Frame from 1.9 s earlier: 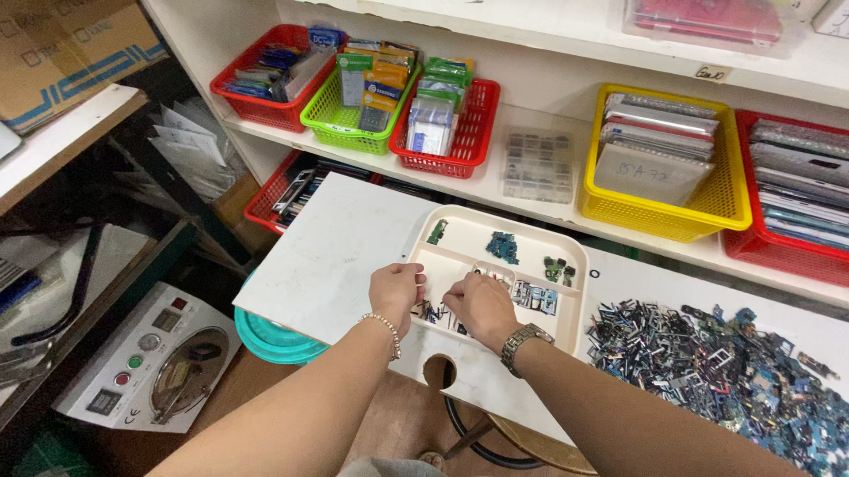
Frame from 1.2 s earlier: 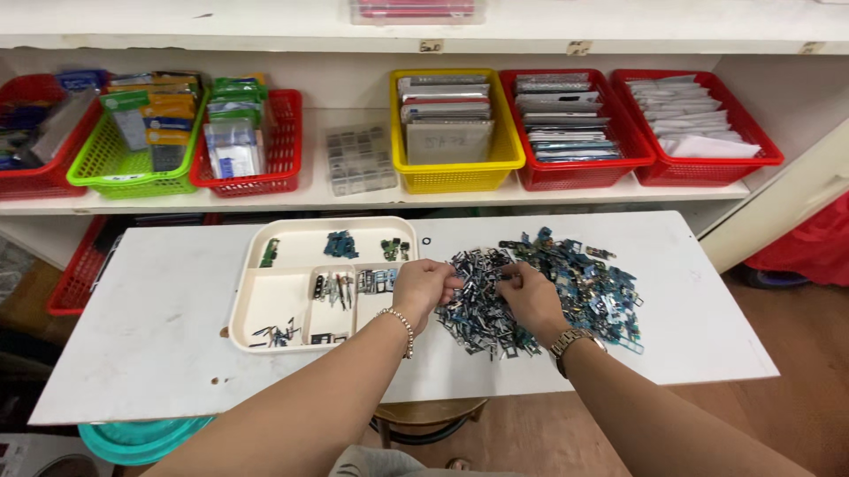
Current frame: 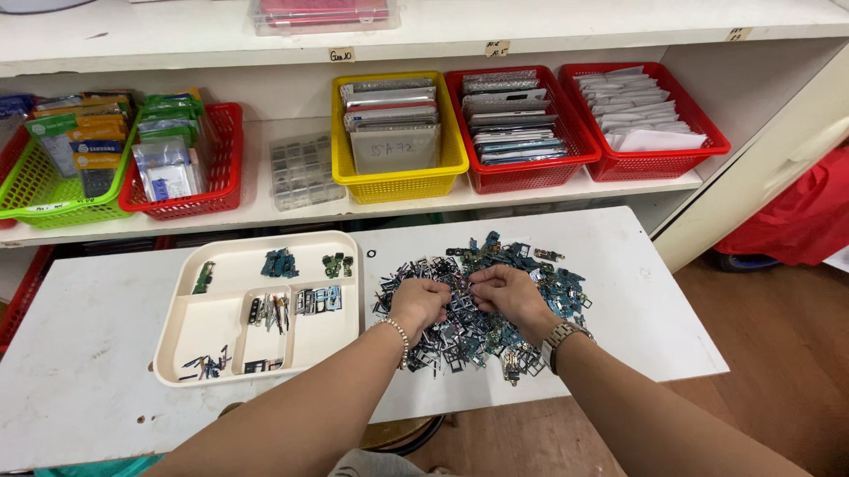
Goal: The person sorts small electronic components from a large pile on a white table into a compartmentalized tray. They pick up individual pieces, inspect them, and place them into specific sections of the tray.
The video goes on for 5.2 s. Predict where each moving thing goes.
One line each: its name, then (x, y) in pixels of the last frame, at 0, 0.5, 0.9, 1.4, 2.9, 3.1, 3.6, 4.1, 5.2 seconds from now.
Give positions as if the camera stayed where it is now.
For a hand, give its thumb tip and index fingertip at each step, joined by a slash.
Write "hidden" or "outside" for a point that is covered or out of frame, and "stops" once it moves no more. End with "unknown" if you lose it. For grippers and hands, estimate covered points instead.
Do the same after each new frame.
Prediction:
black SIM card tray: (467, 282) (453, 280) (392, 286) (297, 296) (317, 300) (317, 300) (317, 300) (317, 300) hidden
white SIM card tray: hidden hidden hidden hidden (464, 287) (454, 287) (425, 293) (429, 291) (335, 293)
blue-grey SIM card tray: hidden hidden hidden hidden hidden hidden hidden (464, 286) (343, 291)
left hand: (448, 297)/(451, 291) (434, 286)/(441, 289) (389, 284)/(386, 282) (285, 301)/(294, 305) (446, 294)/(450, 293) (448, 283)/(448, 285) (418, 286)/(420, 290) (428, 298)/(425, 290) (328, 302)/(337, 299)
right hand: (476, 287)/(471, 282) (475, 280)/(468, 276) (400, 289)/(402, 289) (312, 298)/(321, 293) (469, 300)/(470, 300) (465, 296)/(462, 296) (454, 313)/(467, 294) (477, 281)/(473, 280) (349, 297)/(354, 288)

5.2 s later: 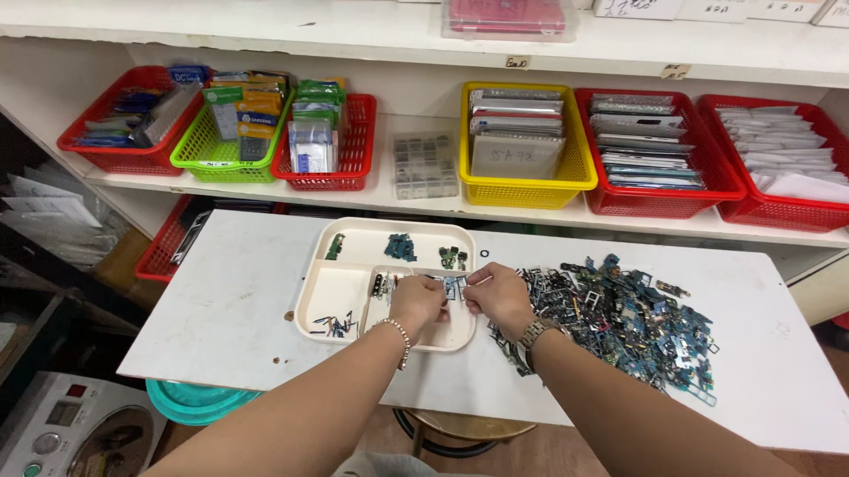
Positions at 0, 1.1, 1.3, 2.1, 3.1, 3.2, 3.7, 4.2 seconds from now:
left hand: (443, 293)/(448, 292) (434, 281)/(431, 281) (436, 285)/(432, 285) (441, 285)/(434, 295) (464, 277)/(456, 277) (488, 278)/(480, 280) (564, 321)/(570, 310) (561, 317)/(563, 309)
right hand: (467, 292)/(471, 285) (471, 276)/(473, 276) (467, 281)/(464, 282) (460, 269)/(468, 272) (472, 282)/(480, 282) (501, 281)/(508, 282) (594, 304)/(594, 287) (606, 295)/(609, 293)

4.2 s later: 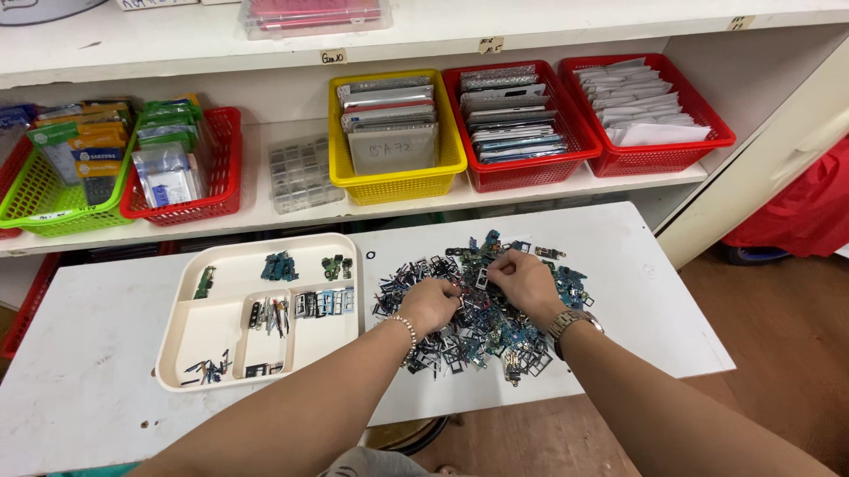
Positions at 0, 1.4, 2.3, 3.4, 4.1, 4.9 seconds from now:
silver-edged SIM card tray: (483, 277) (348, 292) (333, 297) stops
thin gold metal strip: hidden hidden (456, 291) (450, 277) (438, 289) hidden
left hand: (456, 302)/(459, 294) (327, 315)/(336, 309) (407, 301)/(413, 301) (445, 286)/(450, 287) (427, 288)/(432, 292) (316, 303)/(314, 308)
right hand: (490, 272)/(494, 270) (333, 297)/(339, 289) (465, 292)/(465, 286) (466, 269)/(455, 275) (448, 281)/(444, 281) (324, 295)/(324, 290)

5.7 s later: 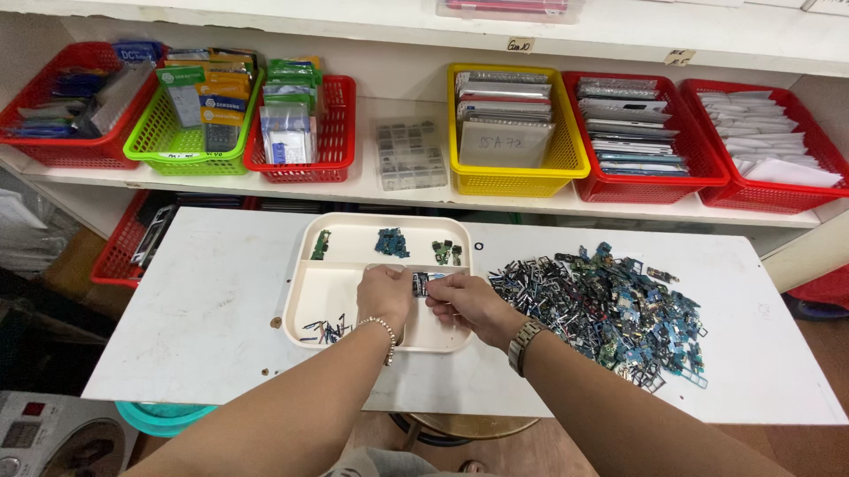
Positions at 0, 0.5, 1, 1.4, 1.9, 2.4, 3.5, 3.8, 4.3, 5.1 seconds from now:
small bunch of phone side buttons: hidden hidden hidden hidden (554, 294) (546, 288) (537, 280) (527, 277) (436, 281) (324, 322)
left hand: (408, 274)/(401, 286) (522, 295)/(520, 301) (535, 323)/(524, 310) (527, 314)/(522, 312) (538, 288)/(538, 293) (540, 289)/(537, 288) (524, 284)/(523, 281) (522, 282)/(522, 280) (436, 287)/(435, 292) (306, 295)/(314, 297)
right hand: (430, 286)/(430, 297) (555, 302)/(554, 300) (572, 322)/(569, 303) (575, 313)/(578, 309) (556, 289)/(542, 281) (550, 284)/(543, 284) (542, 282)/(534, 273) (530, 276)/(521, 270) (443, 277)/(438, 276) (332, 303)/(336, 304)

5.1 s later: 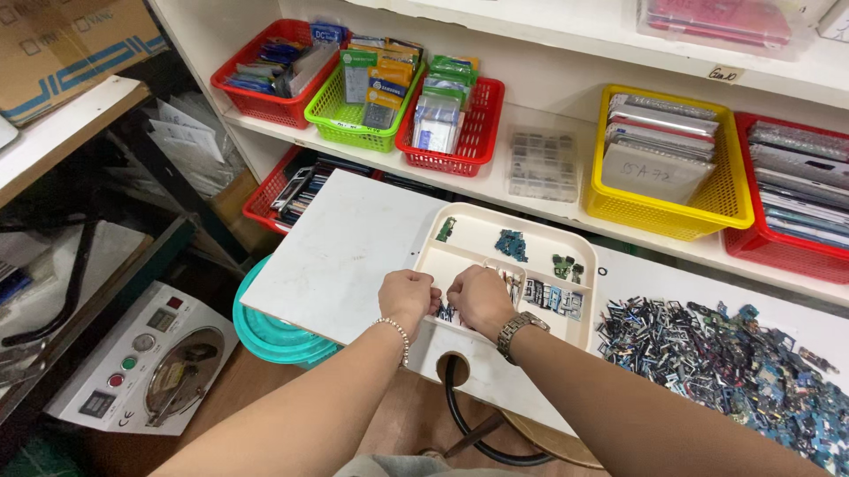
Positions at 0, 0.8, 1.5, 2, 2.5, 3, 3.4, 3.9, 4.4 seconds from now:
small bunch of phone side buttons: (444, 310) (457, 322) stops
left hand: (428, 280)/(434, 284) (608, 342)/(607, 337) (601, 356)/(601, 349) (635, 354)/(635, 347) (632, 344)/(631, 340) (638, 346)/(638, 338) (639, 344)/(635, 335) (646, 345)/(642, 339) (634, 332)/(634, 334)
right hand: (450, 295)/(452, 297) (659, 348)/(656, 341) (637, 383)/(649, 360) (649, 349)/(650, 345) (672, 346)/(658, 344) (657, 352)/(654, 345) (668, 366)/(668, 351) (665, 359)/(662, 349) (665, 340)/(653, 330)

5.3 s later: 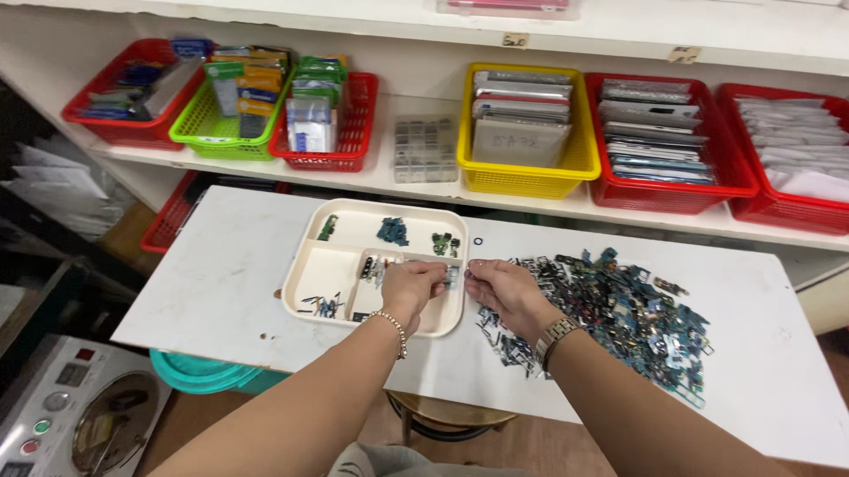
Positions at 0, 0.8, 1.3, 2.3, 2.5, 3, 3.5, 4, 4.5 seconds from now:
bunch of thin coloured button strips: (446, 276) (308, 295) (318, 298) (341, 303) stops
left hand: (442, 272)/(445, 270) (323, 301)/(322, 287) (374, 259)/(372, 256) (500, 317)/(499, 303) (502, 311)/(499, 303) (505, 305)/(506, 302) (505, 306)/(503, 296) (504, 306)/(507, 301) (516, 291)/(514, 289)
right hand: (477, 266)/(472, 270) (333, 281)/(328, 278) (383, 260)/(382, 261) (528, 305)/(531, 296) (529, 298)/(531, 292) (529, 304)/(529, 299) (524, 313)/(529, 297) (523, 309)/(525, 298) (524, 296)/(527, 293)

